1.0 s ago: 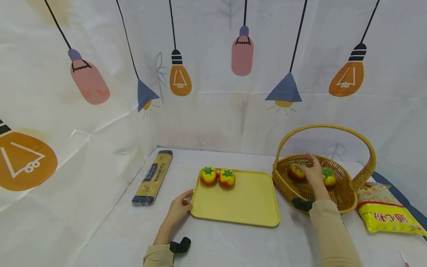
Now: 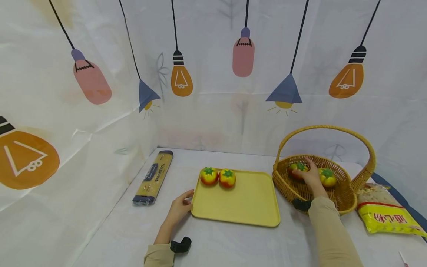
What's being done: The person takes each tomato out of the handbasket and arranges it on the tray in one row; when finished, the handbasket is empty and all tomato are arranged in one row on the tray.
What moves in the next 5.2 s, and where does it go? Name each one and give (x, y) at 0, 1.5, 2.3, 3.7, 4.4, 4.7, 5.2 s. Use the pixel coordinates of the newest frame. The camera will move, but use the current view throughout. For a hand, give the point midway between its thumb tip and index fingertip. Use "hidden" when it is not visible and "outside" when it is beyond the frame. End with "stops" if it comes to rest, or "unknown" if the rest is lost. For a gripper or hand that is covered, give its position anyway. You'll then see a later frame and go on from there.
red-yellow tomato with green top: (298, 171) (298, 170) (298, 164) (297, 162) (292, 164) (290, 166) (281, 166)
right hand: (304, 165) (302, 169) (303, 162) (303, 158) (298, 162) (295, 163) (286, 165)

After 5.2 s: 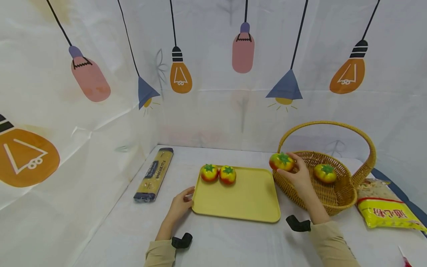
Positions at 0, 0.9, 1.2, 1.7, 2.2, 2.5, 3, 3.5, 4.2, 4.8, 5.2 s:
red-yellow tomato with green top: (282, 163) (265, 165) (258, 167) (253, 170) (249, 172) (248, 173) stops
right hand: (286, 161) (268, 164) (261, 166) (255, 169) (251, 171) (249, 172) stops

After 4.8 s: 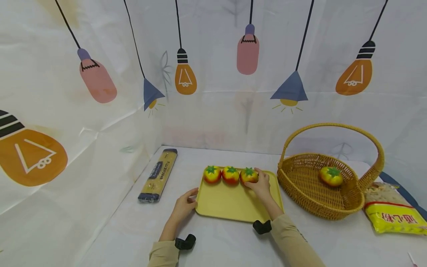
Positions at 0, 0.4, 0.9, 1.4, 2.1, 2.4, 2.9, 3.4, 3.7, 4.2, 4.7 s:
right hand: (252, 178) (253, 177) (262, 171) (273, 164) (293, 162) (303, 162) (318, 162) (329, 161) (334, 158) (332, 153) (330, 152)

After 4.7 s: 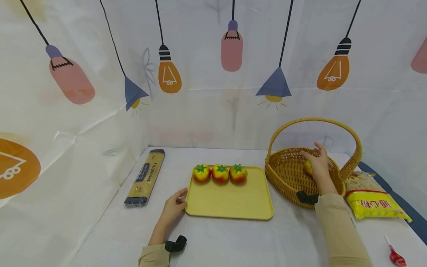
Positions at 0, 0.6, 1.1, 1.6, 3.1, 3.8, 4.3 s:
red-yellow tomato with green top: (313, 168) (313, 168) (313, 168) (313, 168) (314, 167) (314, 163) (311, 153)
right hand: (314, 146) (320, 143) (323, 146) (323, 149) (318, 163) (319, 158) (315, 148)

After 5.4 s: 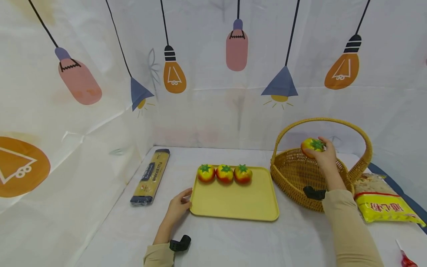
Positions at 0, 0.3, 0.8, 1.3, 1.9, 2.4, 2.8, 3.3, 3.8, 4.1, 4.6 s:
red-yellow tomato with green top: (313, 148) (311, 148) (306, 149) (299, 151) (283, 159) (269, 166) (263, 169) (261, 173) stops
right hand: (317, 141) (315, 141) (309, 142) (303, 145) (286, 155) (272, 161) (265, 165) (263, 170) stops

